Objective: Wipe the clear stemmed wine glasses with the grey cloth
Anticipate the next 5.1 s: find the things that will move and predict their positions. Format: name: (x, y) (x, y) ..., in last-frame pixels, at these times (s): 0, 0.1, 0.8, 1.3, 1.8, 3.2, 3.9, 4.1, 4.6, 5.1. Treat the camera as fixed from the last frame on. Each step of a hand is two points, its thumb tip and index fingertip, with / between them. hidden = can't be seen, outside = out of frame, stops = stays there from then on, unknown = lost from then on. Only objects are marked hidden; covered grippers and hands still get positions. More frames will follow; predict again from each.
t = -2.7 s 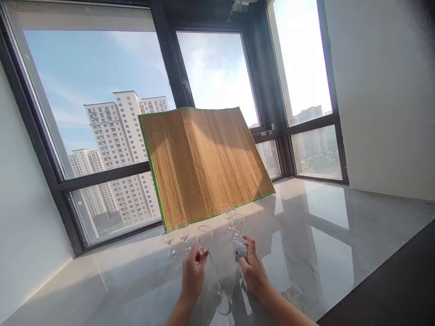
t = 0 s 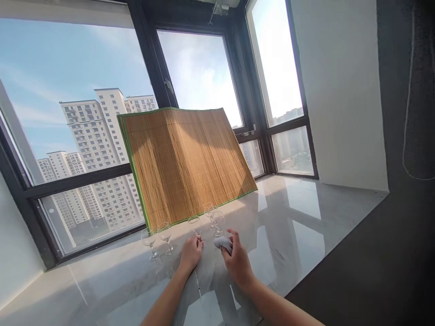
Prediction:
grey cloth: (223, 244) (223, 243) (223, 245) (221, 246) (221, 248) (218, 259) (221, 252) (218, 257) (222, 249) (223, 249)
clear stemmed wine glass: (165, 236) (165, 236) (164, 237) (169, 242) (203, 244) (208, 259) (195, 241) (198, 245) (197, 240) (198, 238)
left hand: (201, 243)/(202, 244) (202, 237)/(203, 238) (168, 249)/(161, 244) (180, 243)/(182, 246) (200, 254)/(201, 246) (196, 257)/(206, 253) (204, 249)/(205, 261) (212, 255)/(213, 263) (205, 258)/(204, 256) (204, 264)/(209, 253)
right hand: (227, 246)/(227, 232) (227, 246)/(227, 231) (225, 248)/(225, 234) (224, 248)/(223, 235) (223, 253)/(220, 237) (221, 265)/(217, 239) (219, 254)/(223, 234) (215, 262)/(217, 238) (221, 252)/(223, 236) (221, 251)/(224, 236)

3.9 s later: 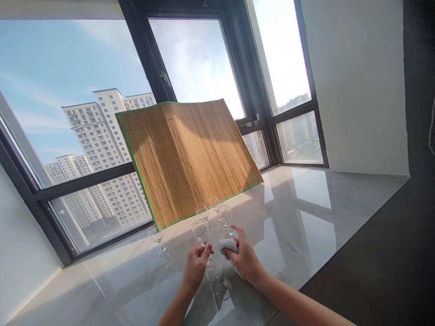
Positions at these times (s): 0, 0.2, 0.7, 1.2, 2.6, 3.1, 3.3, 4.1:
grey cloth: (228, 245) (226, 250) (230, 242) (231, 242) (228, 247) (228, 246) (232, 244) (228, 254)
clear stemmed wine glass: (201, 235) (204, 239) (203, 234) (205, 232) (210, 227) stops
clear stemmed wine glass: (158, 239) (158, 239) (158, 239) (158, 239) (206, 236) (214, 247) (216, 244) (221, 255)
left hand: (212, 243)/(213, 255) (219, 248)/(221, 257) (212, 252)/(212, 249) (212, 257)/(217, 246) (201, 246)/(203, 242) (199, 248)/(209, 245) (199, 246)/(208, 240) (211, 257)/(214, 249)
right hand: (227, 248)/(230, 227) (223, 256)/(224, 232) (229, 245)/(230, 229) (229, 244)/(231, 230) (233, 254)/(228, 235) (236, 253)/(228, 233) (237, 254)/(230, 233) (231, 260)/(227, 240)

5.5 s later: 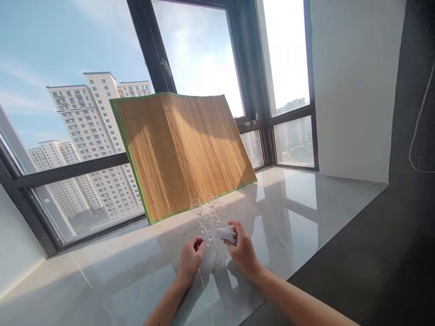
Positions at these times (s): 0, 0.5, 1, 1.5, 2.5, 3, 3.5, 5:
grey cloth: (227, 235) (244, 222) stops
clear stemmed wine glass: (206, 221) (206, 221) (206, 221) (206, 221) (206, 221) (198, 219) (157, 237) (191, 251)
clear stemmed wine glass: (203, 230) (206, 229) (206, 229) (204, 229) (159, 236) (154, 235) stops
left hand: (206, 242)/(206, 244) (220, 258)/(219, 267) (217, 251)/(213, 234) (219, 255)/(218, 241) (196, 247)/(188, 241) (212, 252)/(210, 235) (177, 266)/(172, 252) (204, 308)/(207, 276)
right hand: (230, 239)/(229, 226) (243, 224)/(248, 216) stops

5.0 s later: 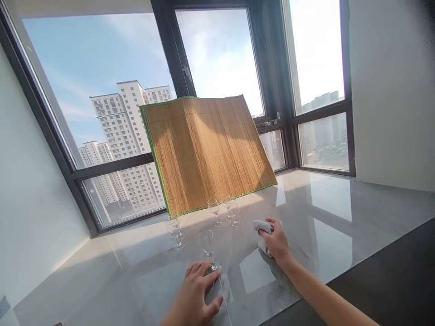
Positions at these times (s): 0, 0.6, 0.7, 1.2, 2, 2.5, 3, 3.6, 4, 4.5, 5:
clear stemmed wine glass: (214, 210) (214, 210) (214, 210) (214, 210) (214, 210) (214, 210) (216, 209) (193, 222) (190, 224) (189, 219) (189, 219)
clear stemmed wine glass: (209, 246) (170, 242) stops
clear stemmed wine glass: (232, 213) (232, 213) (232, 213) (234, 212) (190, 220) (187, 222) stops
left hand: (220, 303)/(222, 273) (203, 286)/(200, 268) (226, 283)/(224, 265) (249, 233)/(243, 222) (207, 234)/(197, 227) (223, 240)/(218, 229) (231, 231)/(224, 222) (214, 251)/(207, 242) (209, 246)/(200, 239) (238, 238)/(233, 226) (245, 236)/(238, 225)

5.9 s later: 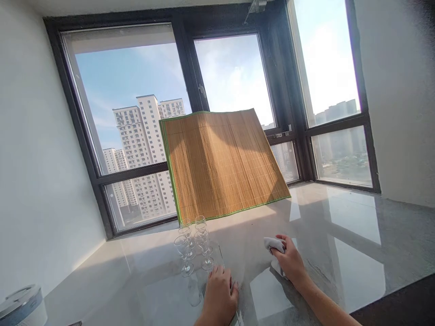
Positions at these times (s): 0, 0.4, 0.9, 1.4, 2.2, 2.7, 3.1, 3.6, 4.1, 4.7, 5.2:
grey cloth: (274, 245) (273, 246) (272, 246) (272, 245) (238, 263) (252, 245) (244, 256) (255, 240) (242, 262) (243, 252) (249, 231)
clear stemmed wine glass: (183, 250) (183, 250) (183, 250) (183, 250) (183, 250) (183, 250) (183, 250) (183, 250) (183, 250) (183, 250) (198, 245)
clear stemmed wine glass: (203, 245) (203, 245) (201, 246) (203, 243) (238, 254) (239, 252) (239, 256) (236, 246) (227, 245) (236, 235) (245, 219)
left hand: (233, 283)/(232, 284) (219, 268)/(222, 280) (206, 258)/(195, 251) (209, 256)/(211, 257) (225, 256)/(230, 259) (228, 259)/(231, 257) (226, 259)/(232, 258) (231, 254)/(233, 259) (231, 256)/(235, 260) (192, 244)/(176, 237) unknown
right hand: (272, 246)/(275, 238) (272, 246)/(275, 238) (272, 247)/(275, 238) (272, 247)/(274, 238) (251, 272)/(233, 257) (260, 252)/(249, 231) (248, 260)/(241, 241) (253, 242)/(256, 229) (241, 268)/(237, 237) (240, 253)/(241, 233) (248, 232)/(252, 221)

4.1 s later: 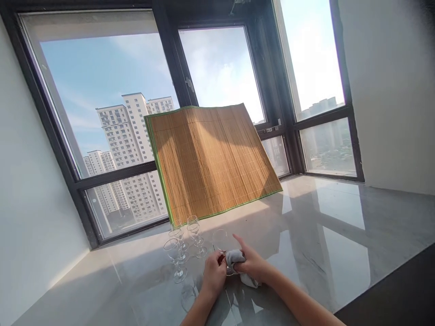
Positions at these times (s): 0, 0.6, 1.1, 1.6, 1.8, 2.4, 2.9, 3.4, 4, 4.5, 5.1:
grey cloth: (237, 261) (238, 250) (244, 228) (241, 229) (229, 241) (221, 246) (231, 246) (230, 257) (231, 262) (236, 253) (245, 244)
clear stemmed wine glass: (174, 254) (174, 254) (190, 248) (206, 241) (212, 242) (217, 250) (217, 247) (220, 241) (223, 241) (227, 232) (242, 227)
clear stemmed wine glass: (222, 244) (230, 233) (239, 216) stops
left hand: (226, 256)/(231, 260) (184, 248)/(164, 242) unknown
right hand: (237, 268)/(232, 235) (235, 252)/(236, 231) (243, 229)/(246, 217) (242, 233)/(249, 217) (233, 246)/(231, 227) (229, 253)/(218, 236) (233, 251)/(229, 233) (226, 259)/(223, 234) (228, 259)/(223, 239) (236, 246)/(236, 229) (243, 238)/(249, 225)

